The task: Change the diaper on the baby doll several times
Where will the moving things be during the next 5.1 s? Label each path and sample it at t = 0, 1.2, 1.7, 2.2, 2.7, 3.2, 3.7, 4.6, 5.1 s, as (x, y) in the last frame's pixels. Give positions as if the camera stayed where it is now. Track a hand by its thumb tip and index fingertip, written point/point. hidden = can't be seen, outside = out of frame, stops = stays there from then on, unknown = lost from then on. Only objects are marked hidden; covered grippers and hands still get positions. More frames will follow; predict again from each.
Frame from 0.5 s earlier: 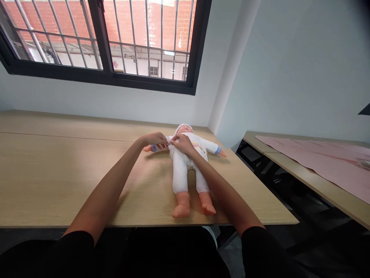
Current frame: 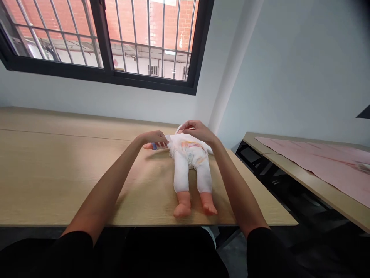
baby doll in white outfit: (190, 156) (190, 156) (190, 156) (190, 156) (190, 156) (190, 156) (190, 156) (186, 163) (185, 163)
white diaper with orange trim: (190, 153) (191, 157) (191, 156) (191, 156) (191, 156) (190, 155) (190, 153) (185, 160) (185, 160)
left hand: (171, 146)/(166, 148) (188, 147)/(186, 149) (187, 146)/(183, 147) (184, 147)/(186, 148) (185, 146)/(187, 146) (187, 145)/(187, 144) (171, 139)/(168, 138) (156, 156)/(152, 152) (150, 128)/(153, 139)

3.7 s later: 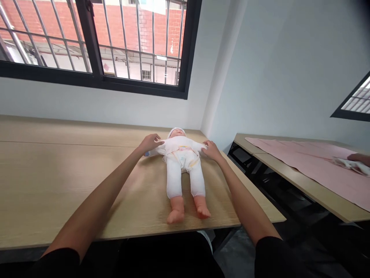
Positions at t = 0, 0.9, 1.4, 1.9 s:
baby doll in white outfit: (182, 161) (178, 168) stops
white diaper with orange trim: (183, 157) (178, 165) stops
left hand: (164, 143)/(160, 143) (149, 162)/(145, 158) (141, 134)/(146, 144) (153, 141)/(159, 145)
right hand: (202, 148)/(202, 145) (199, 161)/(205, 162) (225, 142)/(212, 142) (204, 153)/(199, 152)

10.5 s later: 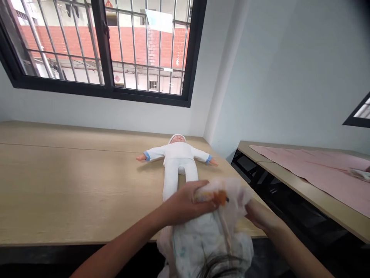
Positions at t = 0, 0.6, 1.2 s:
white diaper with orange trim: (208, 230) (232, 168) (241, 210)
right hand: (232, 187)/(207, 192) (250, 134)/(244, 134) (271, 227)/(239, 210)

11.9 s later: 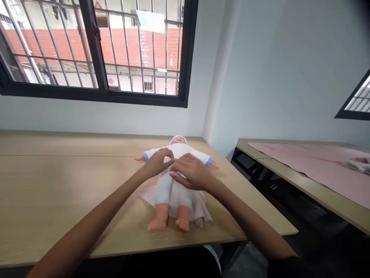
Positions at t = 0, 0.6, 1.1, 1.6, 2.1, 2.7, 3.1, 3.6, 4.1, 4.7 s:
left hand: (176, 158)/(173, 160) (176, 166)/(173, 157) (175, 164)/(172, 157) (177, 167)/(174, 157) (179, 167)/(181, 165) (181, 168)/(182, 165) (179, 167)/(182, 165) (179, 167)/(182, 165) (180, 167)/(182, 165) (185, 188)/(183, 165)
right hand: (173, 177)/(176, 179) (178, 176)/(186, 183) (182, 172)/(183, 170) (179, 176)/(182, 173) (181, 171)/(180, 172) (183, 170)/(183, 174) (182, 170)/(182, 174) (182, 170)/(183, 174) (182, 170)/(182, 174) (189, 181)/(187, 181)

